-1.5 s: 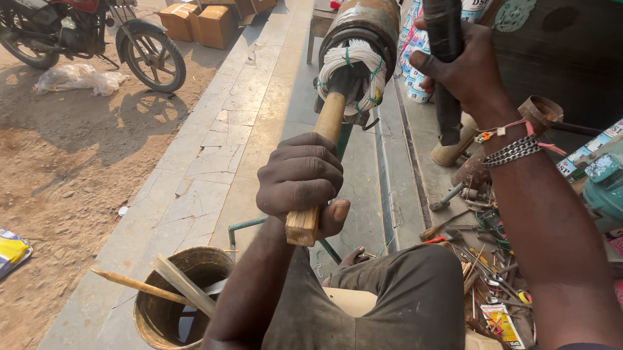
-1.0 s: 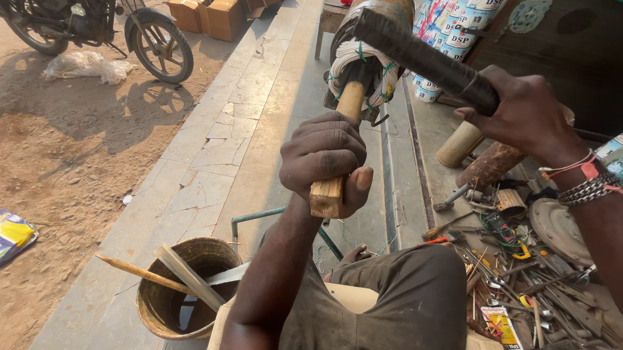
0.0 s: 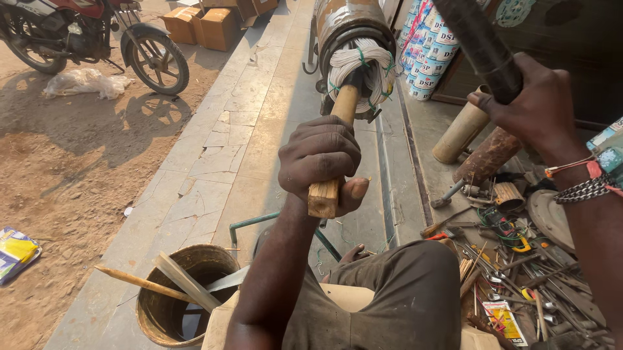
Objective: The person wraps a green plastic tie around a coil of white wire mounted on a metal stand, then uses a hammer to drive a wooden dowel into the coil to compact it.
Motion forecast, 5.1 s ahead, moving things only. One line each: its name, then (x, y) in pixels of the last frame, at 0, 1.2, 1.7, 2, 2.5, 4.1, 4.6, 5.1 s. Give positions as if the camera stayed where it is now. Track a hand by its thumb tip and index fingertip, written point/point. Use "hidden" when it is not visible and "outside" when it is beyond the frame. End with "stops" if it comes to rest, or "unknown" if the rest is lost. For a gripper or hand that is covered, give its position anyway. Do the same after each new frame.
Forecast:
wooden stick with black taped tip: (342, 113) (369, 145) (366, 143) (367, 140) (366, 136) (361, 133) (376, 127) (371, 128)
black tape-wrapped stick: (484, 49) (569, 106) (539, 145) (432, 131) (385, 142) (494, 68) (463, 59) (543, 119)
left hand: (375, 175)/(353, 170) (420, 250)/(387, 224) (405, 243)/(391, 220) (419, 253)/(399, 227) (396, 245)/(394, 222) (414, 230)/(373, 210) (446, 220)/(407, 203) (423, 233)/(401, 207)
right hand: (477, 102)/(499, 82) (512, 98)/(529, 99) (464, 144)/(478, 146) (414, 166)/(433, 160) (378, 175)/(391, 168) (417, 49)/(431, 38) (495, 105)/(511, 75) (490, 127)/(511, 118)

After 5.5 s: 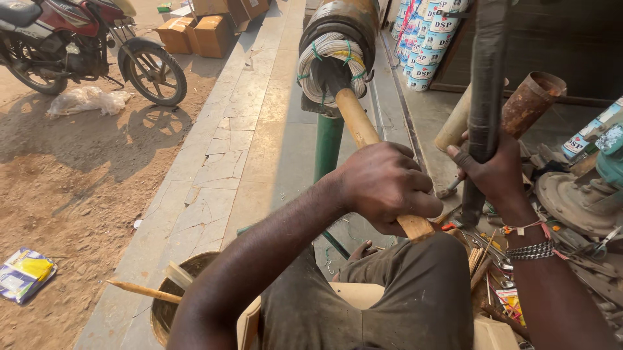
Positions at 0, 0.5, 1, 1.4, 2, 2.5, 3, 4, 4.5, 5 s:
wooden stick with black taped tip: (363, 134) (366, 129) (364, 136) (358, 136) (371, 126) (370, 120) (388, 155) (383, 159) (392, 154) (387, 135)
black tape-wrapped stick: (485, 107) (466, 107) (534, 136) (522, 142) (483, 189) (360, 128) (571, 154) (573, 168) (496, 173) (390, 154)
left hand: (413, 231)/(422, 210) (419, 231)/(424, 209) (412, 232)/(416, 214) (404, 236)/(405, 219) (404, 229)/(412, 218) (402, 232)/(409, 213) (452, 270)/(413, 240) (435, 271)/(450, 263) (425, 261)/(453, 241) (437, 252)/(437, 235)
right hand: (453, 152)/(467, 139) (425, 158)/(430, 145) (452, 146)/(466, 146) (442, 157)/(457, 157) (430, 170)/(432, 180) (354, 189)/(366, 190) (516, 137)/(519, 142) (552, 149)/(557, 152) (460, 196)/(468, 190) (371, 217)/(382, 203)

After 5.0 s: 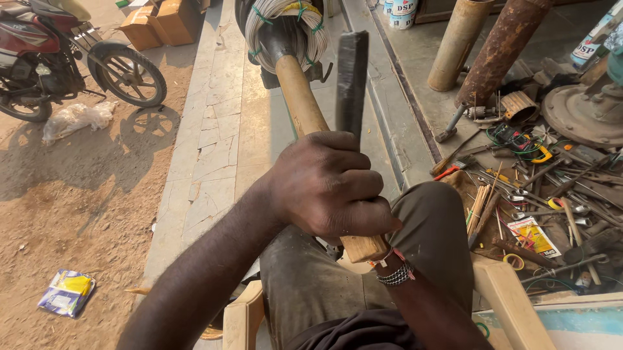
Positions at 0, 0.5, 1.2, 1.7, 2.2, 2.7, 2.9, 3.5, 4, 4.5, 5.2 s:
wooden stick with black taped tip: (306, 115) (286, 115) (282, 113) (242, 109) (224, 144) (208, 156) (204, 154) (211, 136) (285, 123) (311, 136) (299, 117)
black tape-wrapped stick: (349, 122) (453, 159) (397, 175) (393, 150) (379, 131) outside (348, 7) (316, 20) outside (387, 83) (465, 39)
left hand: (382, 224)/(375, 209) (388, 202)/(336, 197) (378, 207)/(336, 192) (341, 210)/(292, 194) (297, 274)/(260, 246) (238, 291)/(229, 253) (210, 290)/(207, 250) (270, 202)/(248, 197) (400, 209)/(350, 197) (423, 240)/(383, 227) (366, 210)/(376, 192)
right hand: (343, 190)/(352, 173) (426, 187)/(414, 181) (405, 189)/(388, 185) (391, 176)/(377, 162) (403, 150)/(395, 130) (318, 44)/(331, 0) (322, 47)/(332, 8) (304, 50)/(314, 39) (414, 41)/(403, 4) (428, 93)/(423, 56) (411, 85)/(428, 69)

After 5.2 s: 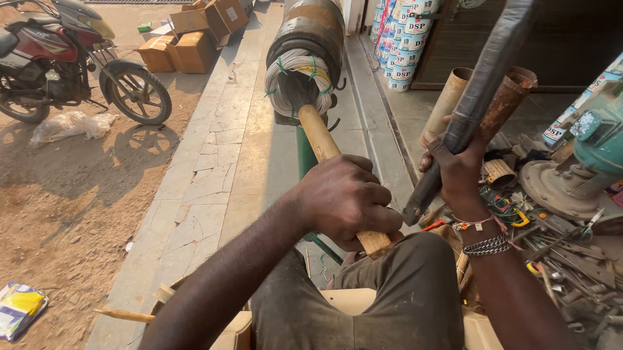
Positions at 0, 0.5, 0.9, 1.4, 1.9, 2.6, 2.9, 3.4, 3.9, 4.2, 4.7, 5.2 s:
wooden stick with black taped tip: (326, 151) (313, 171) (262, 191) (309, 221) (387, 195) (385, 204) (387, 205) (376, 215) (381, 210) (360, 233) (278, 171) (329, 166)
black tape-wrapped stick: (472, 107) (439, 124) (336, 130) (349, 218) (416, 202) (410, 207) (414, 214) (416, 223) (417, 221) (405, 254) (433, 193) (491, 105)
cylindrical motor stator with white wire coil: (306, 53) (306, 53) (306, 53) (306, 53) (310, 48) (315, 55) (316, 59) (319, 59) (306, 57) stops
left hand: (376, 243)/(388, 226) (386, 272)/(370, 253) (314, 319)/(284, 284) (292, 185)/(278, 163) (302, 101)/(279, 70) (299, 96)/(310, 51) (317, 135)/(328, 119) (296, 89)/(291, 47) (315, 91)/(318, 48) (368, 193)/(361, 174) (241, 292)/(225, 272) (395, 232)/(375, 229)
right hand: (422, 138)/(438, 127) (411, 168)/(429, 149) (363, 163)/(371, 137) (355, 280)/(355, 260) (392, 243)/(381, 215) (392, 248)/(381, 221) (395, 260)/(383, 235) (396, 283)/(383, 266) (396, 276)/(386, 260) (387, 304)/(377, 290) (405, 229)/(398, 207) (491, 92)/(489, 77)

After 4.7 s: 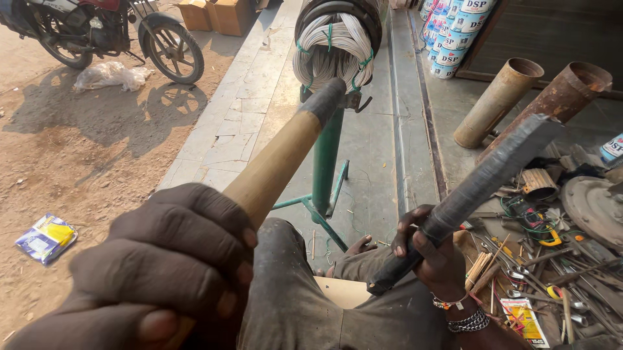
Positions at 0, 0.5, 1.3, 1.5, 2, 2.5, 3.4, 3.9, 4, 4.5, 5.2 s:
wooden stick with black taped tip: (268, 175) (344, 163) (236, 249) (182, 288) (341, 257) (450, 136) outside (431, 50) (488, 26) (445, 13) outside
black tape-wrapped stick: (462, 202) (556, 109) (446, 161) (360, 277) hidden hidden hidden hidden hidden hidden hidden
left hand: (191, 335)/(183, 297) (411, 250)/(388, 242) outside (168, 288)/(227, 222) outside/(475, 295) (373, 52)/(357, 74) (371, 85)/(359, 76) (372, 81)/(356, 69) (373, 78)/(358, 70) (369, 87)/(362, 74) (376, 84)/(347, 71)
right hand: (422, 238)/(419, 212) (560, 93)/(559, 73) (431, 201)/(442, 178) (390, 309)/(380, 271) (372, 256)/(375, 234) (433, 159)/(447, 115) (450, 32)/outside (429, 70)/(448, 13) (435, 60)/(469, 3) (436, 33)/outside (415, 44)/outside

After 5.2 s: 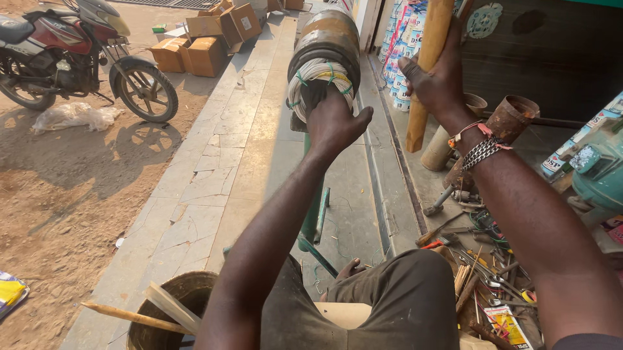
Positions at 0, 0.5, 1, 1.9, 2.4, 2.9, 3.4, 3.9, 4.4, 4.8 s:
wooden stick with black taped tip: (433, 44) (444, 54) (408, 75) (445, 58) (397, 118) (418, 82) (403, 59) (421, 78) (409, 108) (430, 100)
left hand: (364, 111)/(338, 101) (352, 117)/(347, 97) (362, 104)/(337, 86) (354, 117)/(352, 116) (314, 79)/(358, 74) (295, 74)/(337, 104) (291, 72)/(328, 107) (291, 76)/(331, 98) (276, 63)/(305, 103) (328, 68)/(331, 76)
right hand: (396, 79)/(404, 32) (414, 73)/(437, 25) (398, 88)/(409, 45) (401, 90)/(410, 43) (391, 132)/(405, 81) (398, 100)/(416, 39) (378, 94)/(385, 39) (397, 101)/(416, 41) (404, 126)/(411, 71) (410, 118)/(431, 65)

